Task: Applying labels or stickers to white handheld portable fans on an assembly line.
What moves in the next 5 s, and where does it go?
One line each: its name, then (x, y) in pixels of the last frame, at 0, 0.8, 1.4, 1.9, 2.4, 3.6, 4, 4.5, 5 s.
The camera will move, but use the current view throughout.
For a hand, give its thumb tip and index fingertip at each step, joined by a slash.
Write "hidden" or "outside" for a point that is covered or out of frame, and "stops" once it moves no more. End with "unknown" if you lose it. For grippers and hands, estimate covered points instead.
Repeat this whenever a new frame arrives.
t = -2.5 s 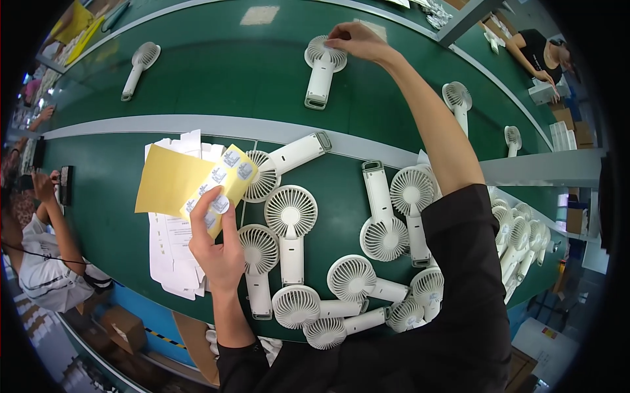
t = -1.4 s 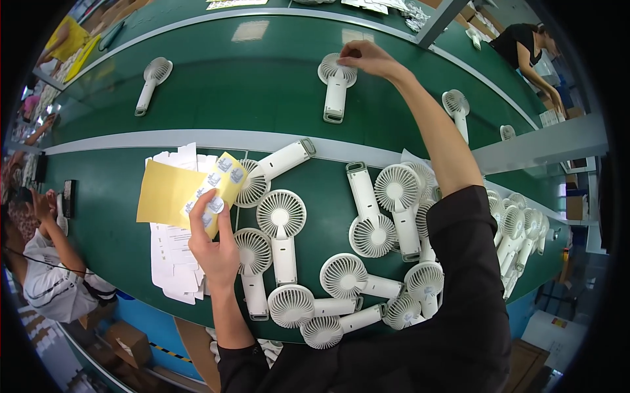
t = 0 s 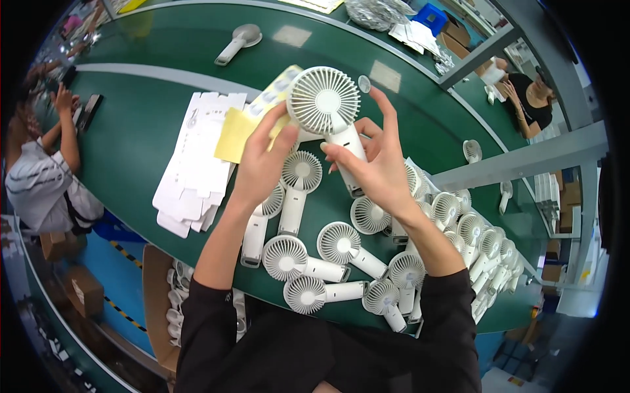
yellow sticker sheet: (254, 120) (297, 102) (320, 114) (322, 119) (327, 120) (287, 83) (303, 93) (274, 91) (269, 93)
white handheld fan: (333, 126) (332, 120) (340, 155) (341, 160) (342, 163) (359, 94) (451, 146) stops
small round sticker: (364, 84) (373, 93) (359, 132) (361, 137) (361, 141) (356, 68) hidden hidden hidden
left hand: (296, 121)/(297, 105) (307, 81)/(319, 83) (343, 107)/(346, 110) (348, 111)/(351, 111) (350, 116)/(353, 117) (290, 80)/(288, 62) (296, 95)/(298, 72) (289, 105)/(287, 86) (281, 104)/(278, 90)
right hand: (333, 147)/(368, 92) (328, 151)/(378, 98) (368, 136)/(375, 127) (373, 140)/(379, 132) (372, 145)/(379, 136) (370, 108)/(365, 108) (382, 86)/(387, 74) (306, 106)/(300, 88) (299, 104)/(295, 85)

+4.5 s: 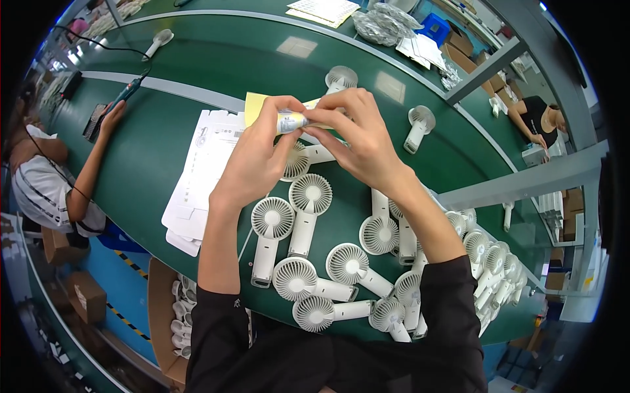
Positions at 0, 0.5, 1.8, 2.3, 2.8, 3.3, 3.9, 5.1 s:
yellow sticker sheet: (281, 114) (276, 115) (320, 159) (298, 109) (226, 150) (158, 203) (292, 116) (349, 180)
white handheld fan: (339, 85) (339, 85) (354, 154) (376, 181) (208, 352) hidden hidden hidden
white handheld fan: (308, 157) (308, 157) (308, 157) (308, 157) (308, 157) (308, 157) (351, 139) (377, 174)
small round sticker: (298, 120) (299, 119) hidden (411, 141) (354, 138) (305, 138) (356, 110) (418, 149)
left hand: (296, 129)/(295, 109) (288, 127)/(285, 112) (347, 126)/(338, 117) (328, 120)/(315, 106) (83, 287)/(87, 244) (154, 193)/(167, 160) (285, 92)/(293, 80) (374, 134)/(373, 134)
right hand: (314, 130)/(308, 112) (306, 126)/(302, 108) (354, 173)/(374, 123) (378, 201)/(412, 148) (241, 337)/(204, 319) (309, 178)/(312, 143) (349, 165)/(359, 119) (366, 205)/(416, 153)

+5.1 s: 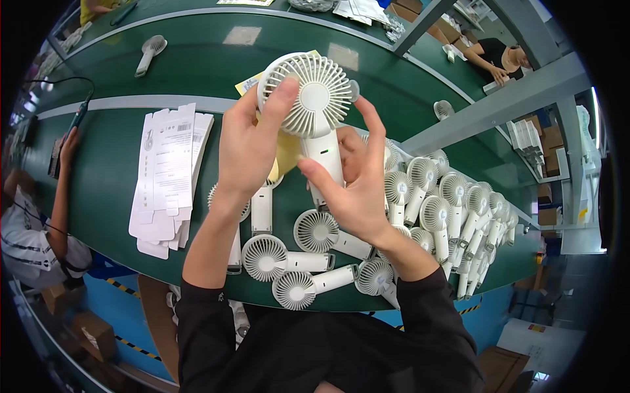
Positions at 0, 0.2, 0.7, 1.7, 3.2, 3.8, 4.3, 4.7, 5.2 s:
yellow sticker sheet: (282, 138) (280, 140) (284, 148) (287, 156) (275, 94) (270, 91) (266, 86) (277, 79) (287, 97)
white handheld fan: (317, 128) (310, 137) (307, 153) (308, 159) (297, 131) (293, 130) (292, 129) (293, 130) (299, 139)
small round sticker: (352, 90) (358, 99) (321, 122) (330, 130) (311, 101) (307, 101) (305, 100) (308, 105) (316, 120)
left hand: (292, 82)/(301, 87) (289, 78)/(304, 86) (302, 90)/(315, 100) (312, 96)/(320, 109) (285, 84)/(291, 84) (284, 83)/(285, 80) (287, 83)/(283, 81) (285, 85)/(285, 78) (302, 99)/(300, 90)
right hand: (308, 160)/(354, 97) (351, 131)/(368, 97) (336, 125)/(342, 117) (341, 131)/(350, 121) (313, 114)/(318, 84) (308, 119)/(317, 91) (315, 116)/(319, 88) (316, 115)/(320, 92) (329, 120)/(343, 107)

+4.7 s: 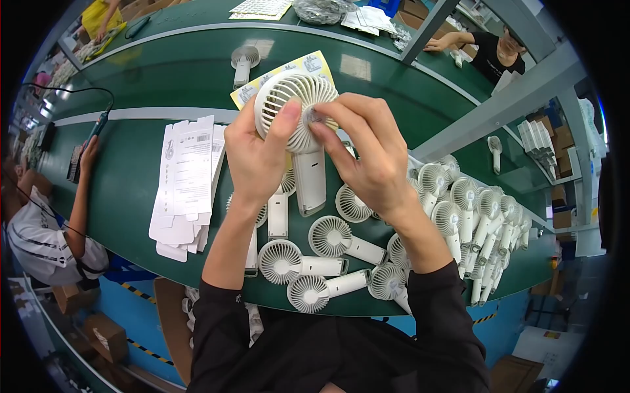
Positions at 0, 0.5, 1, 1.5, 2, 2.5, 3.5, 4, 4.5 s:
yellow sticker sheet: (285, 93) (296, 109) (293, 156) (291, 167) (292, 168) (291, 161) (207, 87) (223, 84) (357, 117)
white handheld fan: (304, 140) (309, 148) (314, 154) (312, 158) (313, 158) (309, 153) (384, 90) stops
white handheld fan: (244, 64) (244, 64) (244, 64) (244, 64) (244, 64) (244, 64) (317, 77) (313, 77) (318, 138)
small round sticker: (314, 116) (321, 129) (328, 126) (322, 129) (322, 129) (316, 120) hidden hidden hidden
left hand: (292, 99)/(293, 92) (308, 110)/(307, 102) (304, 103)/(315, 104) (301, 101)/(317, 107) (302, 103)/(316, 108) (299, 101)/(311, 101) (188, 86)/(178, 72) (247, 93)/(237, 79) (336, 142)/(333, 111)
right hand: (322, 125)/(323, 103) (333, 129)/(345, 116) (343, 132)/(349, 119) (334, 134)/(342, 120) (332, 133)/(342, 118) (327, 111)/(340, 80) (313, 85)/(326, 88) (316, 87)/(312, 92) (332, 161)/(312, 160)

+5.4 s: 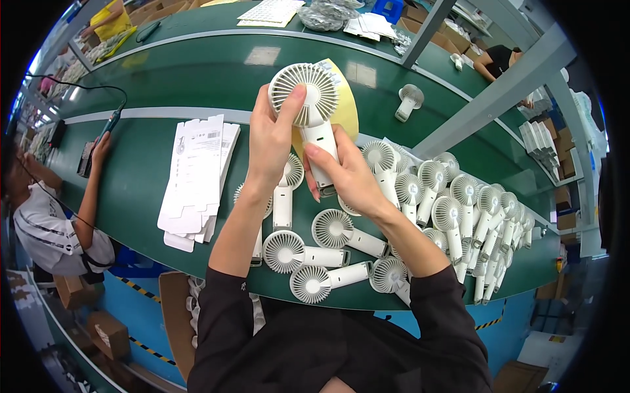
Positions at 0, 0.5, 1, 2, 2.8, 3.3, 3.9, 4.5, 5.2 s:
yellow sticker sheet: (337, 110) (343, 93) (326, 99) (215, 127) (124, 239) (154, 176) (236, 100) (333, 126) (251, 101)
white handheld fan: (312, 122) (316, 115) (286, 118) (345, 143) (211, 324) hidden hidden hidden hidden
white handheld fan: (285, 188) (285, 188) (285, 188) (285, 188) (285, 188) (283, 184) (321, 139) (305, 135) (318, 134)
left hand: (301, 87)/(298, 86) (308, 89)/(301, 84) (232, 84)/(277, 75) (198, 134)/(199, 126) (95, 243)/(91, 227) (127, 174)/(128, 156) (221, 87)/(232, 75) (325, 144)/(322, 131) (241, 86)/(237, 68)
right hand: (309, 145)/(307, 137) (310, 146)/(314, 136) (281, 150)/(299, 128) (341, 159)/(337, 158) (230, 329)/(223, 312) (279, 201)/(302, 195) (318, 150)/(318, 150) (313, 157)/(298, 157) (318, 145)/(309, 146)

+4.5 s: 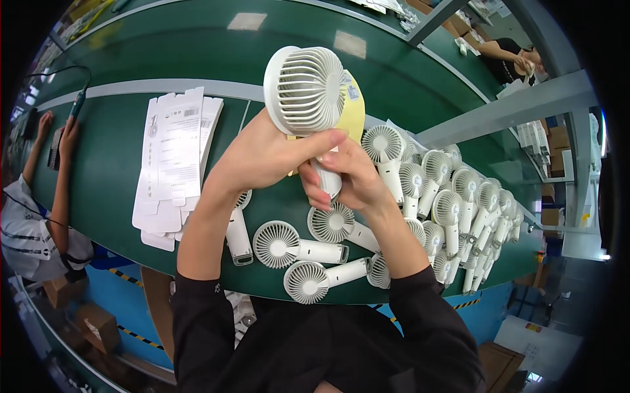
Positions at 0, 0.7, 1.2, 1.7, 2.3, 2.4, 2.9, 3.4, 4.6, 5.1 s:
yellow sticker sheet: (349, 113) (244, 74) (238, 75) (259, 84) (375, 135) (377, 131) (392, 143) (380, 122) (376, 122) (376, 104)
white handheld fan: (315, 123) (328, 120) (322, 128) (328, 123) (324, 107) (322, 109) (332, 113) (316, 96) (324, 110) (326, 106)
left hand: (341, 136)/(334, 116) (231, 55)/(227, 31) (215, 54)/(211, 31) (254, 67)/(259, 47) (335, 125)/(337, 93) (333, 125)/(337, 95) (344, 135)/(348, 108) (334, 125)/(337, 101) (317, 92)/(333, 96) (334, 108)/(331, 93)
right hand: (323, 150)/(303, 147) (328, 134)/(314, 132) (309, 153)/(326, 141) (313, 148)/(330, 131) (307, 141)/(321, 121) (307, 143)/(322, 122) (314, 153)/(311, 147) (302, 141)/(304, 131) (305, 140)/(305, 133) (318, 136)/(322, 125)

